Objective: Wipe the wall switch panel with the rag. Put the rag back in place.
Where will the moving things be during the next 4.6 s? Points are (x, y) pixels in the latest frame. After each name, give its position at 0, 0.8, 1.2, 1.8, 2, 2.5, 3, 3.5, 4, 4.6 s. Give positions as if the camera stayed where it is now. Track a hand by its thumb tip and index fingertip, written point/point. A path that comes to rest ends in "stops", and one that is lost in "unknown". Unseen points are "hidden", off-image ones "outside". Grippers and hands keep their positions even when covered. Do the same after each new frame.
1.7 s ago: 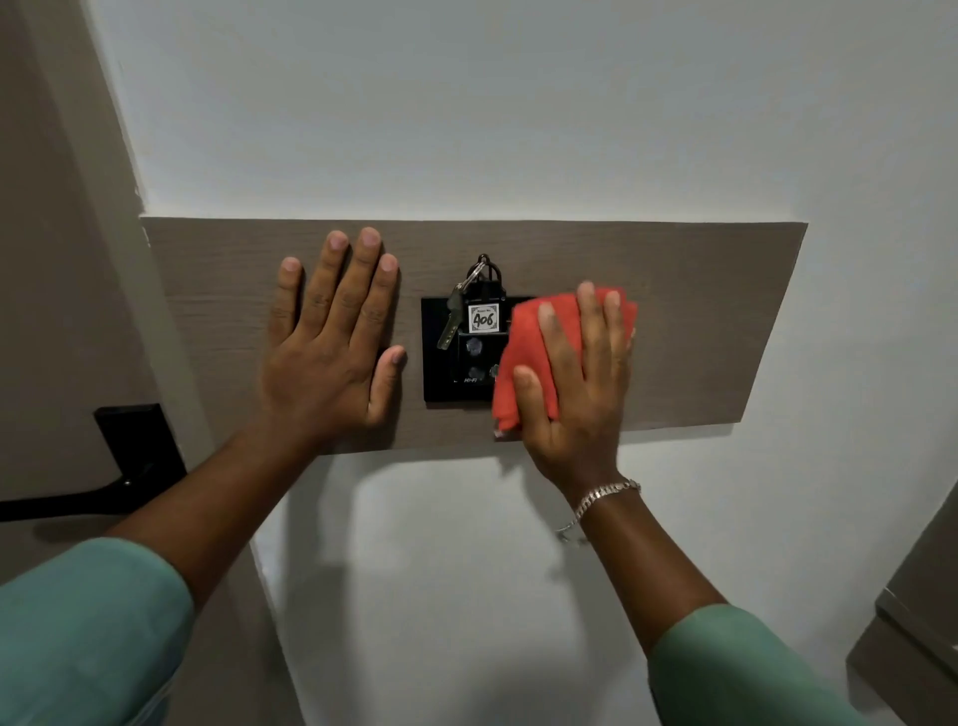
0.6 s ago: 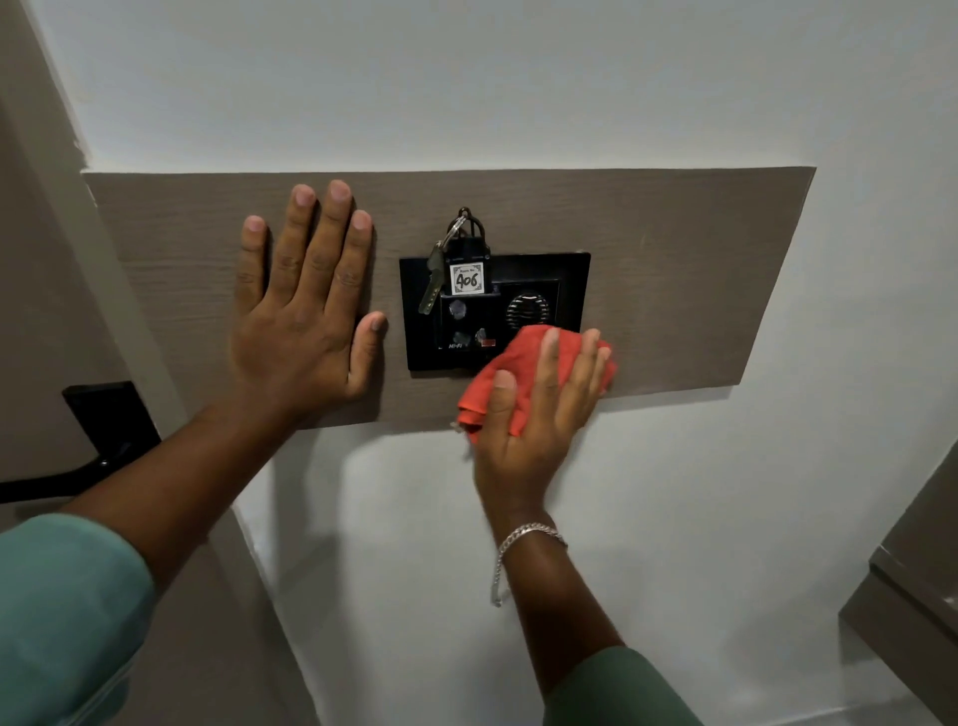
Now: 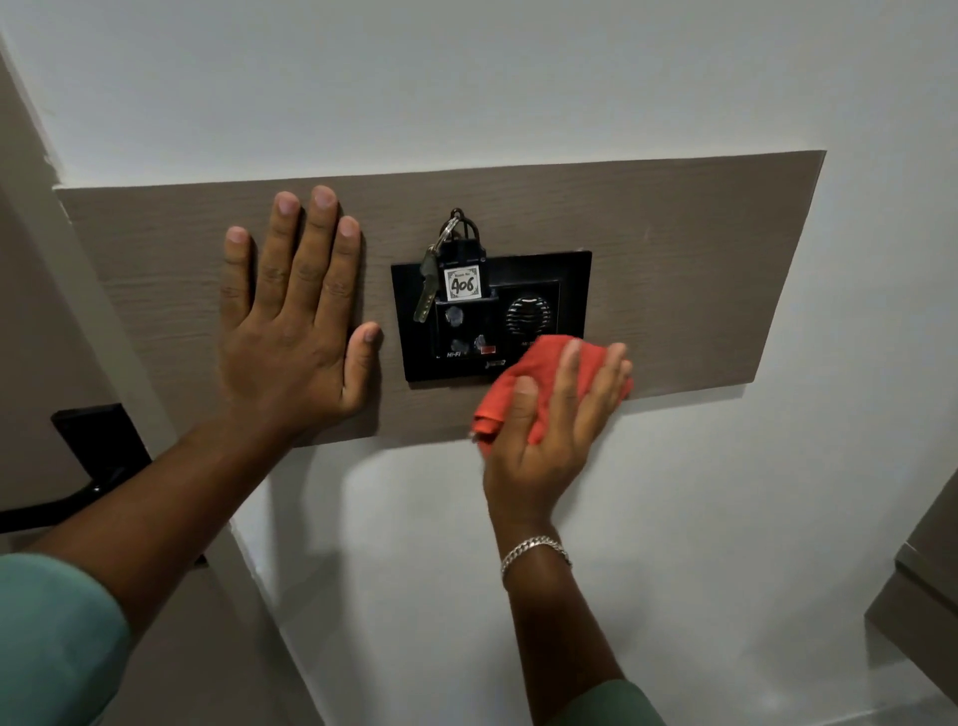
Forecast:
red rag: (548, 386) (549, 322) (549, 332) (508, 358) (487, 349) (507, 347) (525, 342) (504, 396) (784, 500) outside
left hand: (367, 309)/(334, 210) (370, 312)/(339, 213) (366, 312)/(336, 214) (369, 312)/(339, 213) (369, 312)/(336, 214) (368, 314)/(336, 216) (369, 317)/(339, 219) (455, 393)/(440, 387) (795, 464)/(774, 444) outside
right hand: (526, 379)/(569, 344) (509, 326)/(523, 275) (501, 349)/(526, 281) (462, 367)/(491, 310) (442, 354)/(467, 296) (466, 361)/(491, 301) (488, 359)/(510, 294) (475, 424)/(507, 325) (809, 493)/(813, 437) outside

